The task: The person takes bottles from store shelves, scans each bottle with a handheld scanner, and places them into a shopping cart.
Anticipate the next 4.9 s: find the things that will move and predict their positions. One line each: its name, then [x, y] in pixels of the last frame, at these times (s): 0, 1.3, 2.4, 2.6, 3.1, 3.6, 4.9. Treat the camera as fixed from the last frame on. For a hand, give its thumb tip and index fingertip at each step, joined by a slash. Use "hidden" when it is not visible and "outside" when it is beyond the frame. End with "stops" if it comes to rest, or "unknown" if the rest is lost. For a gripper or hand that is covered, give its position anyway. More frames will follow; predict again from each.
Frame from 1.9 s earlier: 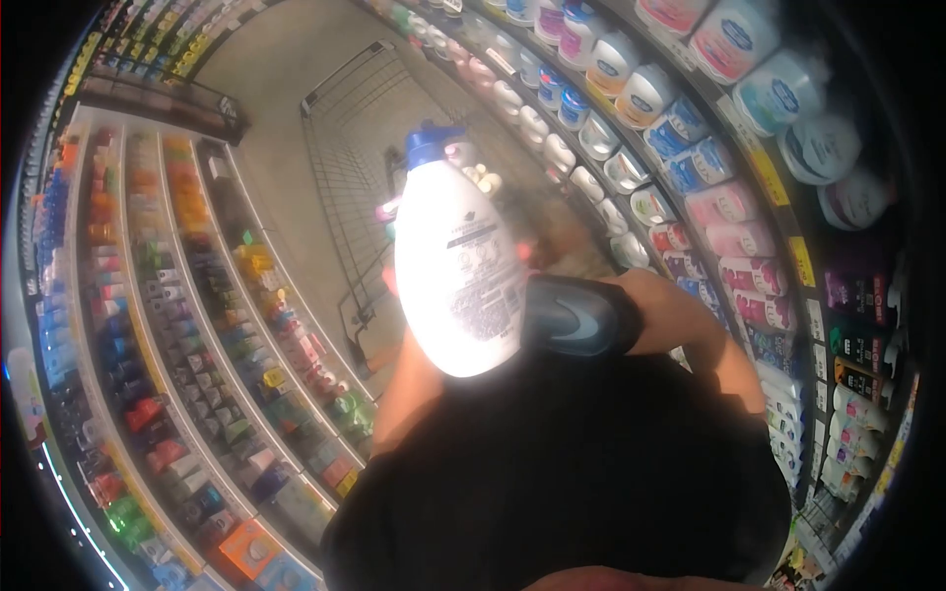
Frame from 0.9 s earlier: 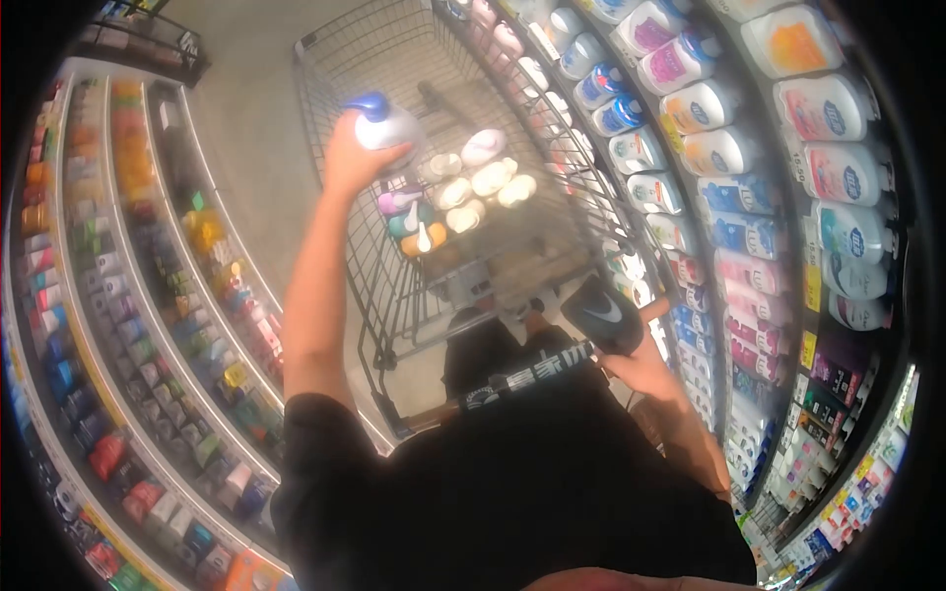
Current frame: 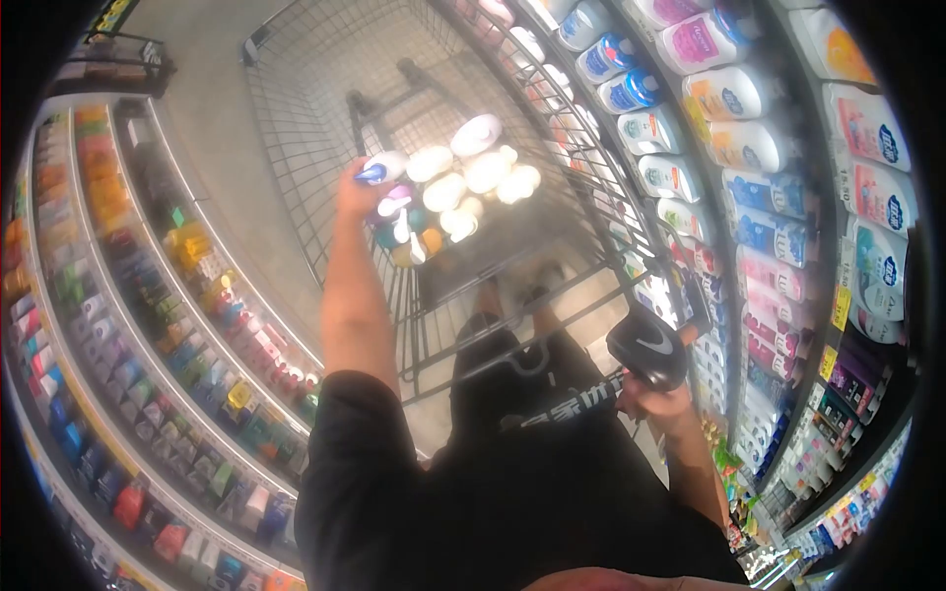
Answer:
white pump bottle with teal label: [878, 266] [878, 266] [879, 262] [880, 262] [892, 281] [891, 355] [763, 405]
black handheld barcode scanner: [647, 349] [795, 376] [902, 328] [904, 323] [888, 340] [855, 437] [771, 439]
left hand: [395, 184]/[373, 161] [773, 358]/[791, 321] unknown
right hand: [634, 390]/[628, 373] [769, 405]/[793, 370] [885, 342]/[895, 323] [888, 335]/[898, 316] [870, 351]/[884, 332] [852, 424]/[886, 412] [772, 468]/[776, 428]

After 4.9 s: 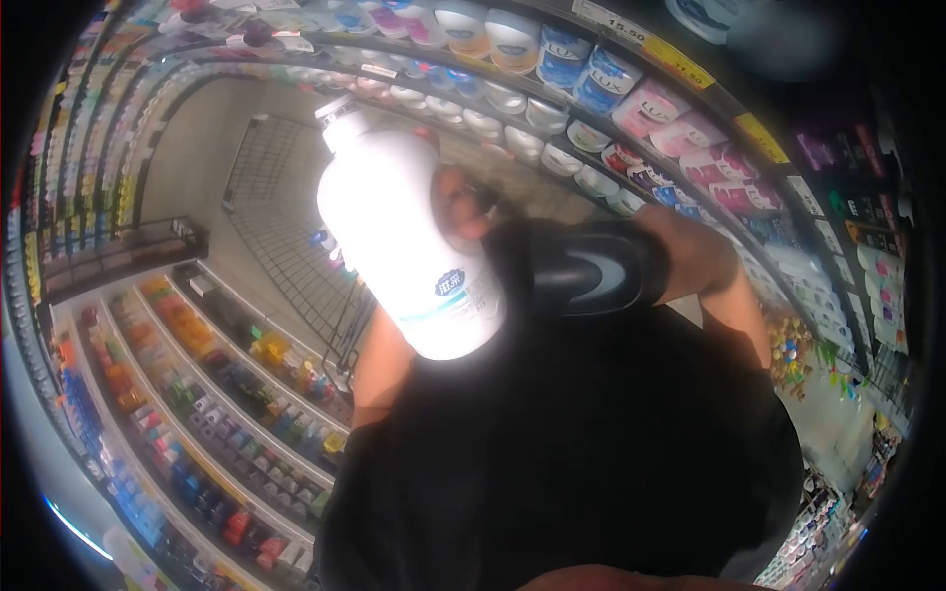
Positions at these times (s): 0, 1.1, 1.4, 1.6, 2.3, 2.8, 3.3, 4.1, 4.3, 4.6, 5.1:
white pump bottle with teal label: [409, 241] [407, 241] [416, 239] [406, 244] [411, 234] [415, 233] [413, 236] [455, 235] [481, 234] [467, 248] [270, 283]
black handheld barcode scanner: [588, 270] [586, 266] [581, 268] [580, 272] [570, 272] [569, 273] [566, 273] [599, 269] [618, 264] [605, 259] [436, 229]
left hand: [352, 186]/[421, 134] [341, 198]/[424, 156] [359, 188]/[439, 167] [366, 183]/[424, 163] [366, 183]/[453, 145] [370, 180]/[452, 144] [363, 181]/[453, 149] [403, 179]/[488, 144] [421, 180]/[505, 144] [410, 199]/[484, 158] [230, 291]/[267, 208]
right hand: [636, 311]/[600, 254] [626, 311]/[590, 241] [619, 312]/[582, 243] [616, 316]/[579, 241] [614, 307]/[574, 249] [608, 302]/[570, 246] [605, 306]/[564, 250] [638, 300]/[593, 247] [655, 292]/[608, 240] [645, 287]/[590, 241] [453, 263]/[426, 203]

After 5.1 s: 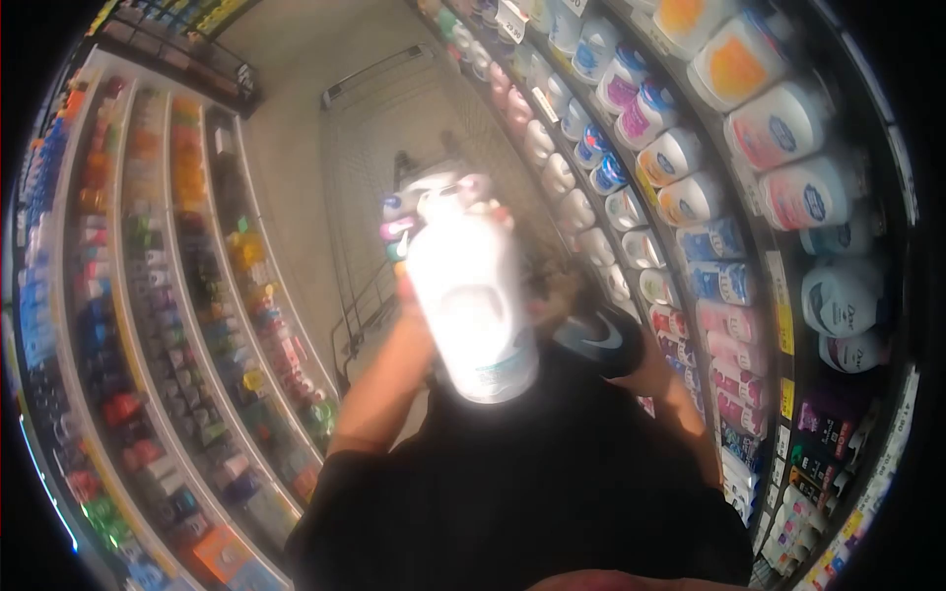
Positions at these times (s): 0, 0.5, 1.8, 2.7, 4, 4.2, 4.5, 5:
white pump bottle with teal label: [473, 298] [404, 117] [433, 139] stops
black handheld barcode scanner: [599, 338] [540, 296] [541, 303] [521, 258] [511, 239] stops
left hand: [401, 260]/[494, 203] [421, 122]/[387, 108] [411, 150]/[406, 134] [408, 230]/[410, 224] [410, 221]/[407, 214] stops
right hand: [599, 376]/[601, 309] [532, 319]/[536, 287] [525, 324]/[534, 287] [517, 291]/[527, 245] [516, 277]/[513, 228] stops

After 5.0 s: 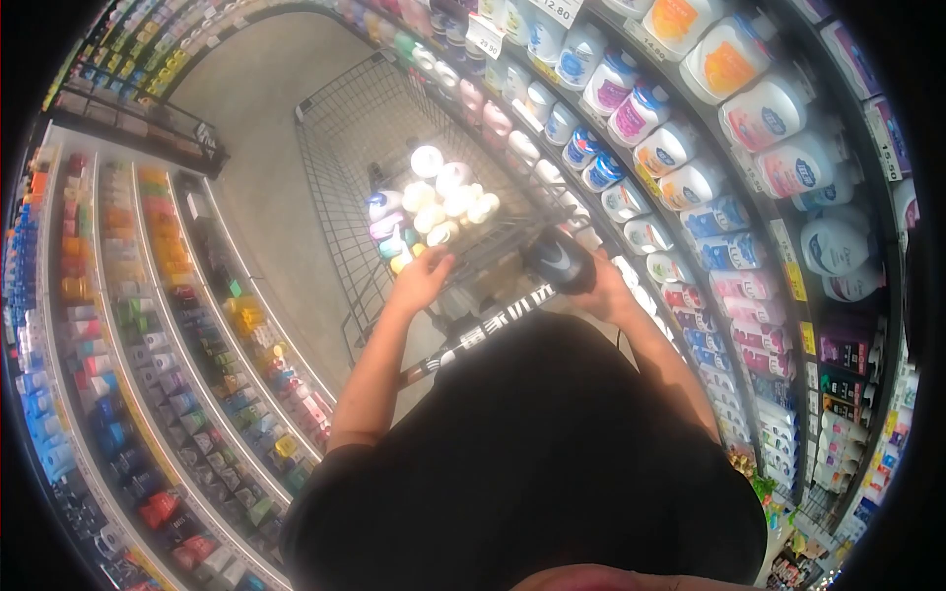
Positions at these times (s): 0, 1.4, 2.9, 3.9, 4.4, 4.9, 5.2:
black handheld barcode scanner: [562, 262] [565, 269] [567, 281] [585, 325] [601, 342] [610, 332] [613, 327]
left hand: [451, 258]/[442, 251] [455, 264]/[445, 254] [445, 268]/[435, 255] [515, 342]/[489, 308] [522, 353]/[499, 323] [535, 354]/[508, 323] [536, 348]/[512, 319]
right hand: [569, 290]/[566, 248] [571, 295]/[571, 259] [574, 314]/[571, 276] [600, 351]/[603, 306] [612, 363]/[616, 328] [621, 358]/[619, 319] [623, 350]/[631, 307]

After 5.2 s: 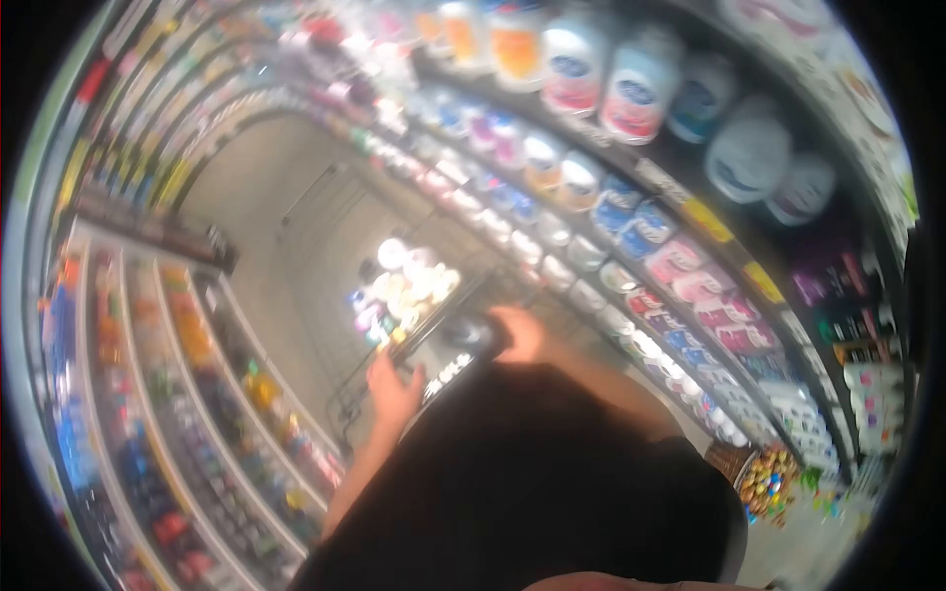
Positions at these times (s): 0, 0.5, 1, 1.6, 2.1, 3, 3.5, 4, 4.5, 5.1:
white pump bottle with pink label: [640, 89] [640, 89] [640, 89] [640, 83] [650, 90] [474, 282] [458, 310] [440, 327] [438, 337] [445, 336]
black handheld barcode scanner: [471, 334] [472, 329] [602, 293] [668, 355] [670, 344] [599, 343] [562, 367] [558, 371] [535, 391] [533, 395]
left hand: [419, 367]/[390, 343] [399, 364]/[373, 339] [520, 220]/[505, 170] [672, 110]/[605, 70] [687, 127]/[620, 69] [407, 250]/[509, 223] [404, 275]/[486, 259] [389, 293]/[480, 273] [398, 302]/[471, 287] [394, 321]/[468, 300]
right hand: [493, 356]/[486, 311] [497, 357]/[487, 311] [583, 322]/[586, 301] [638, 367]/[640, 357] [638, 358]/[643, 344] [603, 389]/[604, 336] [591, 407]/[575, 352] [582, 410]/[563, 350] [564, 421]/[546, 374] [560, 428]/[553, 398]

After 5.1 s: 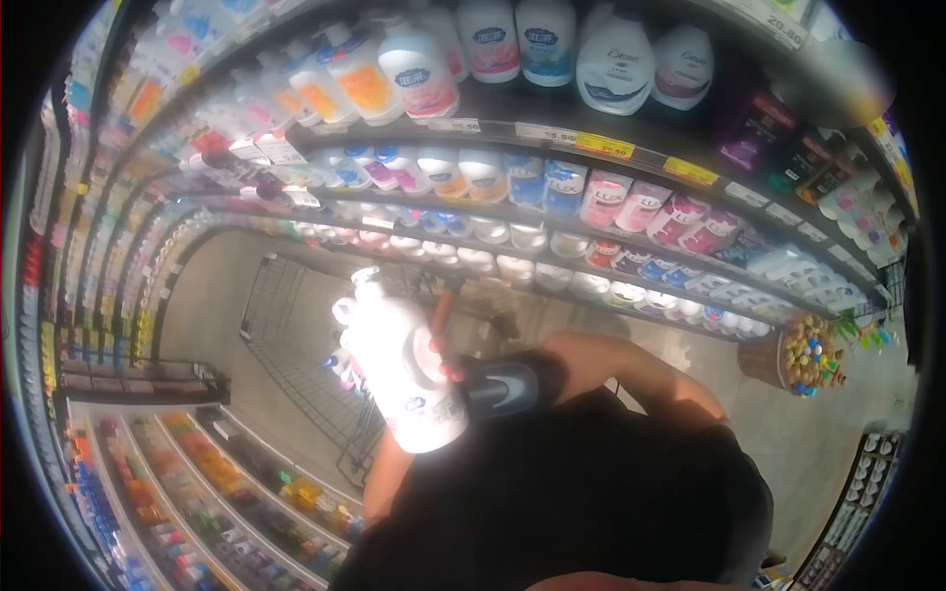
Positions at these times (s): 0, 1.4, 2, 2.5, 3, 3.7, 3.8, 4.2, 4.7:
white pump bottle with pink label: [404, 368] [335, 405] [258, 353] [294, 334] [303, 330] [310, 329] [311, 327] [307, 308] [307, 308]
black handheld barcode scanner: [507, 386] [457, 393] [379, 327] [385, 316] [415, 312] [418, 313] [418, 313] [437, 319] [389, 324]
left hand: [350, 372]/[407, 326] [310, 404]/[361, 352] [259, 348]/[272, 343] [300, 325]/[295, 341] [314, 320]/[305, 330] [322, 325]/[314, 340] [323, 327]/[314, 341] [304, 320]/[292, 324] [303, 400]/[290, 392]
right hand: [548, 405]/[529, 379] [492, 407]/[455, 386] [386, 348]/[388, 339] [385, 335]/[384, 325] [415, 342]/[412, 338] [408, 342]/[421, 344] [411, 346]/[417, 342] [418, 338]/[441, 339] [398, 349]/[378, 319]

